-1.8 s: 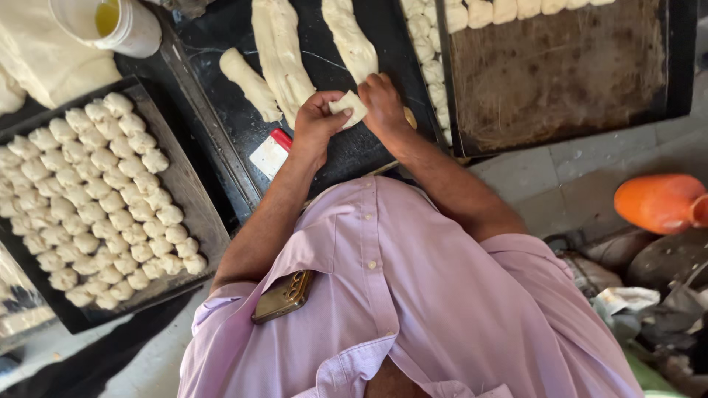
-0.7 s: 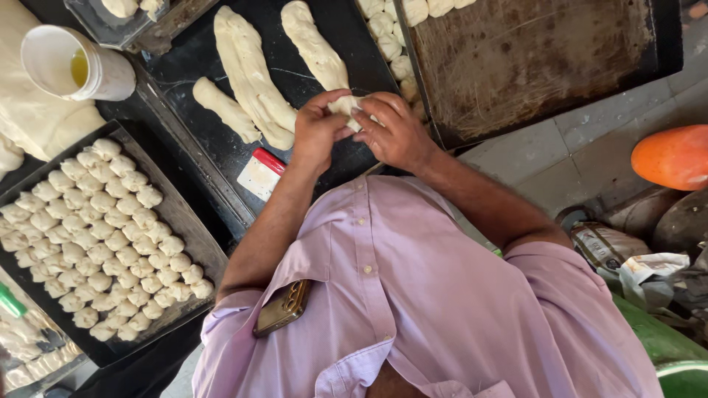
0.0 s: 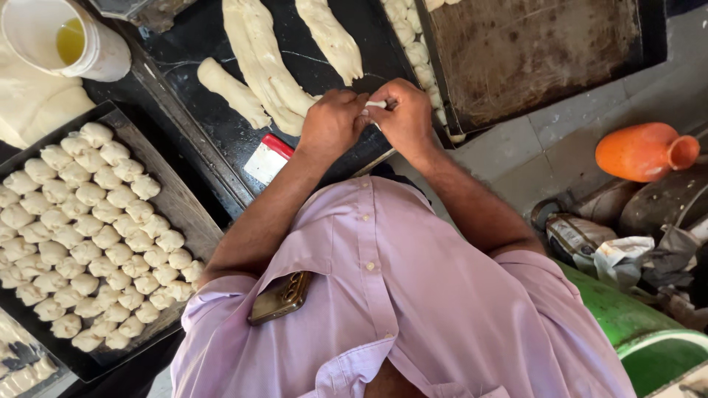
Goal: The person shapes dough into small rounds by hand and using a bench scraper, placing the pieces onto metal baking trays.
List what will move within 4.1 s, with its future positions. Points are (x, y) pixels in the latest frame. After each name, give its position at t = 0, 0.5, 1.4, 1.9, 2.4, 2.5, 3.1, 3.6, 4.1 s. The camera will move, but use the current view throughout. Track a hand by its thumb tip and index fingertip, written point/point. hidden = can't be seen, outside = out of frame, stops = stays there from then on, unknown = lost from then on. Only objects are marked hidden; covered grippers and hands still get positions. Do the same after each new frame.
small dough piece: (374, 106) (350, 101) (394, 96) outside hidden hidden hidden hidden hidden
small dough piece: hidden (385, 114) (385, 114) (385, 114) (385, 114) (385, 114) (373, 116) (349, 84) (365, 77)
left hand: (367, 119)/(368, 97) (356, 121)/(352, 80) (379, 102)/(387, 82) (356, 103)/(358, 92) (366, 89)/(367, 80) (367, 91)/(368, 80) (370, 119)/(369, 103) (350, 88)/(347, 78) (360, 81)/(364, 64)
right hand: (369, 109)/(374, 103) (372, 88)/(368, 85) (390, 108)/(395, 81) outside outside/(541, 2) (456, 48)/(460, 51) (386, 107)/(384, 96) (365, 84)/(364, 72) (375, 93)/(369, 78)

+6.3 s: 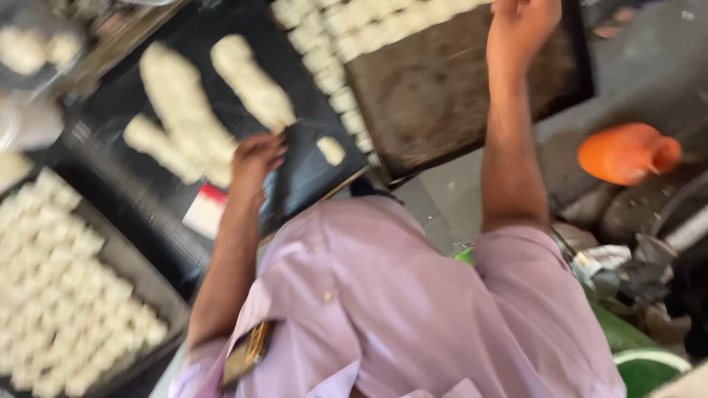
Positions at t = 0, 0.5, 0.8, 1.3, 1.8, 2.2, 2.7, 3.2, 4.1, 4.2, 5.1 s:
small dough piece: (331, 150) (297, 169) (244, 158) (257, 157) (258, 152) (276, 151) (249, 148) (257, 147) (266, 147) (267, 148) (299, 139)
short thick dough strip: (252, 84) (252, 84) (252, 84) (238, 89) (232, 101) (232, 101) (245, 87) (251, 76) stops
left hand: (273, 148)/(275, 139) (267, 180)/(265, 168) (242, 163)/(242, 156) (248, 157)/(243, 151) (252, 156)/(243, 149) (265, 165)/(257, 152) (241, 159)/(230, 146) (245, 159)/(238, 148) (258, 165)/(257, 144) (259, 162)/(253, 142) (271, 160)/(272, 155)

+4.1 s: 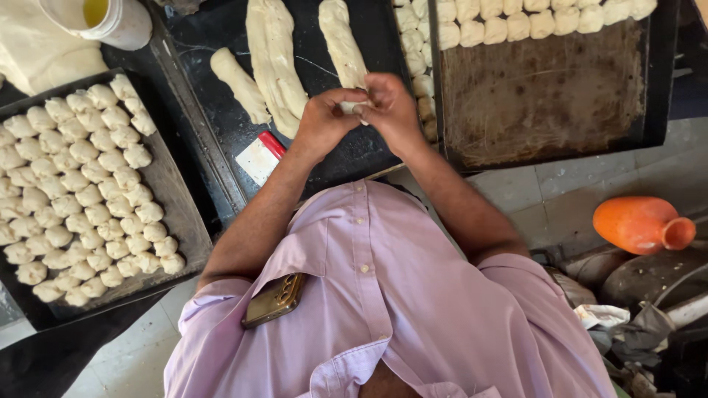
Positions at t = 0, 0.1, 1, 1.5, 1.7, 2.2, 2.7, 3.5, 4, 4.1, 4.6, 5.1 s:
small dough piece: (353, 106) (354, 106) (393, 107) (473, 53) (441, 49) stops
long dough strip: (282, 64) (282, 64) (282, 64) (282, 64) (282, 64) (282, 64) (287, 41) (292, 92) (331, 122) (335, 119) (328, 129) (348, 120)
long dough strip: (264, 72) (264, 72) (264, 72) (264, 72) (264, 72) (264, 72) (261, 32) (250, 66) (250, 81) stops
left hand: (356, 115)/(361, 95) (360, 112)/(362, 91) (362, 117)/(365, 112) (322, 164)/(295, 131) (293, 159)/(270, 128) (293, 119)/(286, 108) (276, 52)/(269, 31) (228, 6)/(192, 4) (316, 155)/(318, 140) (308, 154)/(312, 140) (314, 152)/(307, 153) (329, 155)/(316, 133)
right hand: (358, 110)/(363, 95) (359, 115)/(361, 103) (394, 114)/(400, 95) (499, 43)/(503, 43) (529, 33)/(532, 34) (306, 53)/(308, 42) (291, 27)/(294, 16) (331, 81)/(328, 47) (394, 97)/(397, 41) (421, 86)/(427, 50) (383, 117)/(371, 101) (376, 133)/(357, 119)

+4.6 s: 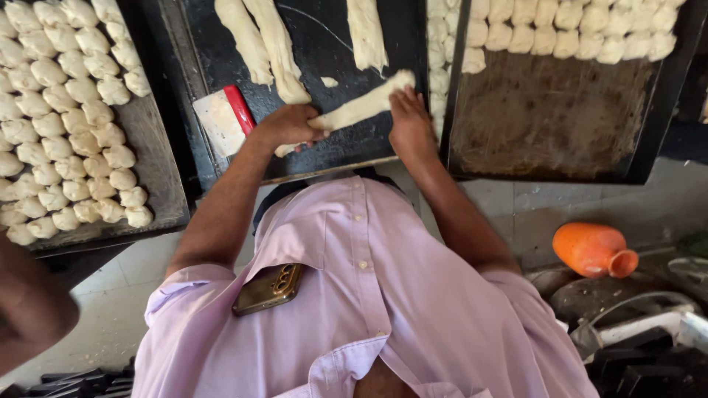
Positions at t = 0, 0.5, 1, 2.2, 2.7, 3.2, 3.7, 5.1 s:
bench scraper with red handle: (225, 119) (225, 119) (303, 95) (323, 71) (345, 105) (373, 98) (403, 74) (270, 53)
long dough strip: (352, 112) (371, 106) (383, 102) (357, 90) (357, 90) hidden hidden hidden
small dough piece: hidden hidden hidden hidden (288, 120) (261, 126) (259, 132) (308, 104)
left hand: (327, 133)/(317, 133) (338, 138)/(326, 113) (315, 102)/(281, 67) (266, 68)/(244, 46) (259, 121)/(246, 109) (267, 122)/(253, 110) (277, 135)/(254, 118) (308, 111)/(303, 90)
right hand: (404, 110)/(395, 90) (391, 124)/(375, 106) (370, 138)/(350, 122) (322, 81)/(325, 50) (349, 102)/(355, 73) (376, 95)/(387, 67) (411, 78)/(421, 51) (358, 74)/(357, 69)

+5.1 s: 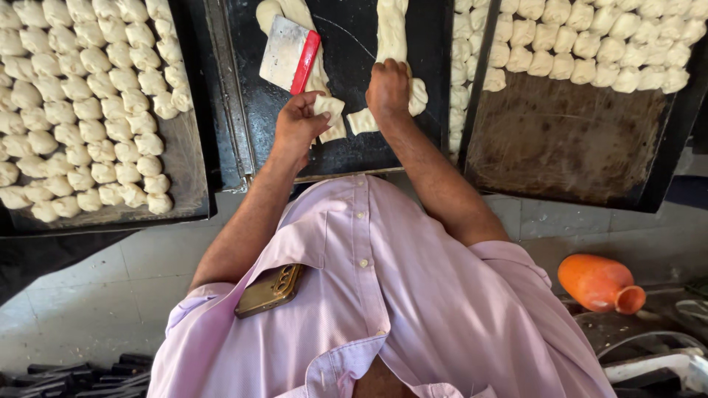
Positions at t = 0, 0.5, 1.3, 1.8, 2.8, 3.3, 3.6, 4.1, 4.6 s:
small dough piece: (327, 108) (333, 99) (363, 115) (377, 109) (517, 83) stops
small dough piece: (302, 138) (302, 138) hidden hidden (310, 129) (312, 112) (315, 119) (314, 107) (335, 97)
left hand: (327, 115)/(324, 95) (335, 106)/(329, 87) (365, 120)/(374, 102) (381, 105)/(384, 95) (319, 137)/(303, 119) (308, 113)/(302, 97) (313, 118)/(307, 100) (315, 109)/(310, 92) (335, 102)/(333, 88)
right hand: (378, 82)/(378, 77) (361, 107)/(357, 91) (377, 116)/(381, 98) (383, 127)/(391, 111) (573, 74)/(573, 76) (405, 93)/(408, 84) (395, 70)/(398, 59) (377, 65)/(378, 63) (365, 105)/(362, 82)

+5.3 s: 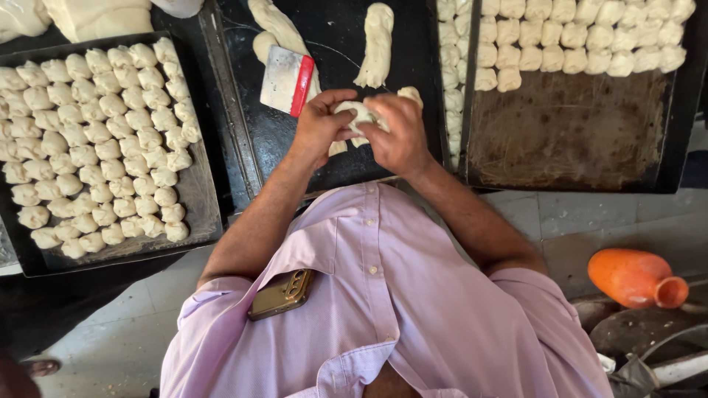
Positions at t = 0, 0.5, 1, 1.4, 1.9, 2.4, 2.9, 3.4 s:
short thick dough strip: (376, 45) (376, 45) (376, 45) (376, 45) (376, 45) (368, 36) (360, 62) (360, 62)
small dough piece: (356, 116) (363, 117) (367, 113) (546, 84) (525, 84) stops
small dough piece: (337, 147) (337, 146) (337, 146) (337, 145) (325, 133) (314, 115) (311, 110) (350, 129)
left hand: (352, 116)/(355, 98) (362, 124)/(360, 104) (359, 122)/(370, 110) (337, 141)/(329, 129) (327, 132)/(320, 123) (313, 118)/(310, 104) (313, 114)/(309, 100) (352, 132)/(353, 113)
right hand: (365, 126)/(363, 118) (372, 111)/(373, 103) (370, 123)/(373, 107) (557, 88)/(574, 84) (537, 81)/(536, 80) (352, 82)/(355, 78) (343, 132)/(334, 113) (356, 123)/(363, 115)

